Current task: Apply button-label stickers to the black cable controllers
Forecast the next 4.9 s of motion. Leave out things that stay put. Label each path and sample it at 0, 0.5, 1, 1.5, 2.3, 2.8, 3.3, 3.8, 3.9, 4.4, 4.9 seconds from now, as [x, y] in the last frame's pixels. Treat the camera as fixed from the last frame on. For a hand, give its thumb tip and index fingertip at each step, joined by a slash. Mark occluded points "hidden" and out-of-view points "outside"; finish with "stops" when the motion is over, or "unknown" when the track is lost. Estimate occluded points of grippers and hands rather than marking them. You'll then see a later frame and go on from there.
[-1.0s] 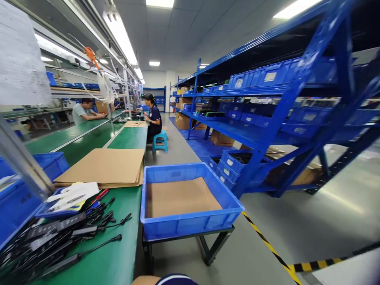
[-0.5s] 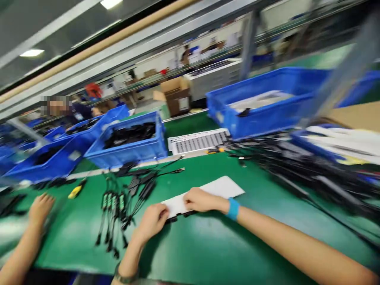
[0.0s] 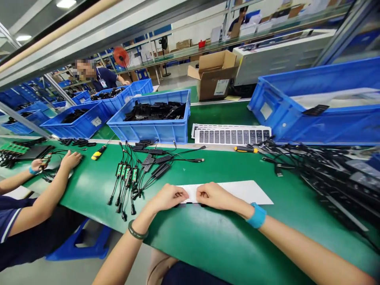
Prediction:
white sticker backing sheet: [221, 192] [219, 190] [216, 190] [209, 189] [209, 191] [209, 191] [209, 191] [208, 188] [207, 190] [201, 190] [205, 188]
left hand: [183, 199]/[188, 200] [188, 197]/[191, 198] [205, 199]/[200, 198] [209, 199]/[203, 198] [214, 193]/[209, 197] [213, 193]/[208, 196] [212, 193]/[208, 196] [211, 192]/[207, 195] [212, 192]/[207, 195] [209, 192]/[206, 190] [193, 192]/[190, 191]
right hand: [201, 198]/[200, 204] [197, 196]/[199, 202] [208, 195]/[211, 202] [213, 197]/[214, 203] [228, 192]/[226, 196] [234, 194]/[233, 196] [237, 195]/[236, 194] [240, 193]/[235, 195] [236, 192]/[235, 195] [225, 186]/[225, 190] [224, 187]/[227, 191]

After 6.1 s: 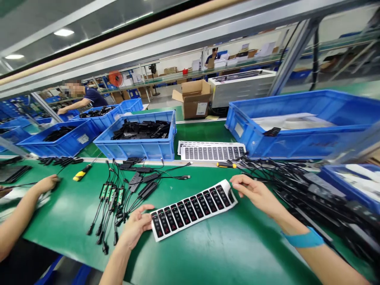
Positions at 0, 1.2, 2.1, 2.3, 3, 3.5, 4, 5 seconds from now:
white sticker backing sheet: [194, 210] [176, 195] stops
black button-label sticker: [230, 195] [207, 157] [189, 186] [184, 194] [184, 195] [184, 194] [185, 196] [185, 193]
black cable controller: hidden [133, 164] [178, 190] [182, 193] [183, 194] stops
black button-label sticker: [223, 196] [197, 178] stops
black button-label sticker: [217, 199] [188, 180] hidden hidden hidden hidden hidden hidden
black button-label sticker: [210, 201] [184, 183] hidden hidden hidden hidden hidden hidden
black button-label sticker: [204, 204] [180, 186] hidden hidden hidden hidden hidden hidden
left hand: [156, 213]/[154, 209] [142, 171]/[144, 166] [187, 201]/[179, 181] [193, 209]/[186, 185] [193, 210]/[185, 186] [193, 207]/[186, 185] [195, 208]/[187, 186] [201, 216]/[193, 191]
right hand: [234, 183]/[235, 185] [210, 156]/[218, 152] [190, 173]/[192, 173] [184, 180]/[187, 181] [182, 181]/[185, 182] [181, 181]/[185, 183] [182, 182]/[184, 183] [178, 209]/[175, 175]

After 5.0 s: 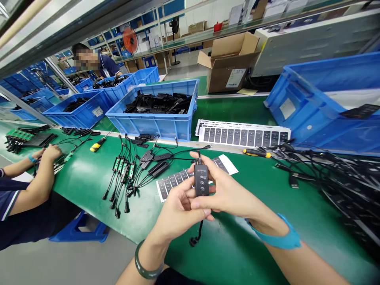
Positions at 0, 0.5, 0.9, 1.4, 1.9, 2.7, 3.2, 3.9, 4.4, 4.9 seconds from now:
black button-label sticker: [202, 180] [196, 185] [229, 170] hidden hidden hidden hidden hidden hidden hidden
black cable controller: [202, 180] [196, 185] [229, 170] hidden hidden hidden hidden hidden hidden hidden
black button-label sticker: [220, 165] [221, 165] [221, 165] [222, 165] [240, 150] [234, 152] [211, 177] [203, 190] stops
black cable controller: hidden hidden hidden [146, 157] [146, 157] [146, 149] [196, 183] [201, 188] stops
left hand: [220, 211]/[211, 179] [205, 187]/[209, 185] [208, 185]/[214, 174] [181, 206]/[188, 195] [181, 206]/[189, 193] [147, 151]/[152, 150] [206, 200]/[198, 172] [212, 208]/[204, 176] [212, 210]/[203, 177] [212, 206]/[204, 176]
right hand: [191, 197]/[191, 157] [198, 166]/[187, 162] [235, 158]/[224, 141] [240, 162]/[233, 159] [246, 145]/[248, 149] [247, 147]/[251, 145] [212, 165]/[217, 164] [201, 176]/[206, 177] stops

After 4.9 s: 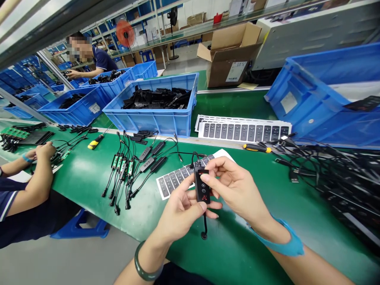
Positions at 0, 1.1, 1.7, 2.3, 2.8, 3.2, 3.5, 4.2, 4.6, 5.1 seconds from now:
black button-label sticker: [204, 187] [206, 185] [206, 178] hidden hidden hidden hidden hidden hidden hidden
black cable controller: [202, 185] [206, 185] [204, 178] hidden hidden hidden hidden hidden hidden hidden
black button-label sticker: hidden hidden hidden [217, 164] [223, 166] [256, 140] [235, 150] [205, 181] stops
black cable controller: [158, 165] [158, 165] [158, 165] [158, 165] [158, 165] [157, 164] [165, 160] [202, 180] stops
left hand: [213, 202]/[205, 172] [221, 205]/[219, 194] [208, 185]/[216, 182] [188, 210]/[192, 193] [188, 207]/[193, 192] [154, 171]/[155, 167] [167, 167]/[162, 161] [213, 198]/[207, 174] stops
right hand: [201, 174]/[206, 174] [195, 185]/[196, 172] [207, 176]/[198, 160] [313, 165]/[305, 157] [225, 155]/[226, 158] [262, 133]/[275, 132] [240, 147]/[247, 145] [202, 170]/[204, 169] stops

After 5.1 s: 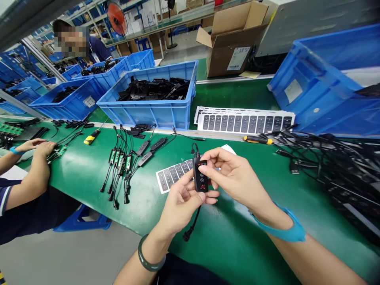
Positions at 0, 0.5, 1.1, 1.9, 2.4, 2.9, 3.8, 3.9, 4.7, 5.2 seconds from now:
white sticker backing sheet: [190, 169] [190, 169] [190, 169] [190, 169] [190, 169] [200, 171] [191, 170] stops
black button-label sticker: [202, 176] [201, 177] [202, 177] [199, 180] [234, 156] hidden hidden hidden hidden hidden
black cable controller: [200, 174] [200, 175] [201, 176] [198, 180] [230, 156] hidden hidden hidden hidden hidden
black button-label sticker: hidden hidden hidden hidden hidden [216, 166] [238, 137] [230, 143] [224, 160] [202, 183]
black cable controller: [144, 158] [144, 158] [144, 158] [144, 158] [144, 158] [144, 158] [146, 156] [151, 155] [202, 183] [198, 181]
black button-label sticker: hidden hidden hidden hidden hidden [209, 169] [199, 163] [199, 163] hidden hidden
left hand: [212, 192]/[205, 166] [211, 190]/[205, 167] [211, 190]/[204, 168] [205, 182]/[209, 181] [204, 189]/[206, 174] [166, 192]/[171, 187] [147, 161]/[145, 157] [155, 160]/[154, 156] [212, 201]/[206, 176] [210, 201]/[203, 174]
right hand: [199, 165]/[202, 164] [198, 166]/[201, 164] [199, 167]/[205, 144] [201, 163]/[196, 171] [238, 146]/[226, 132] [287, 152]/[278, 148] [241, 132]/[255, 128] [232, 139]/[239, 135] [223, 148]/[226, 146] [196, 172]/[198, 170]

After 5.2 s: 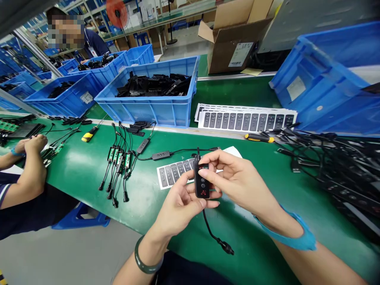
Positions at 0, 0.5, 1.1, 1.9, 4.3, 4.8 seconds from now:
black button-label sticker: hidden hidden hidden hidden [220, 143] [208, 161]
black cable controller: [161, 155] [161, 155] [161, 155] [161, 155] [156, 143] [195, 170]
left hand: [213, 200]/[205, 172] [213, 200]/[204, 172] [213, 195]/[205, 171] [207, 182]/[210, 182] [164, 147]/[165, 145] [207, 185]/[198, 160]
right hand: [199, 170]/[200, 168] [199, 169]/[200, 167] [197, 171]/[197, 167] [196, 163]/[201, 173] [236, 141]/[233, 141] [216, 150]/[219, 154]

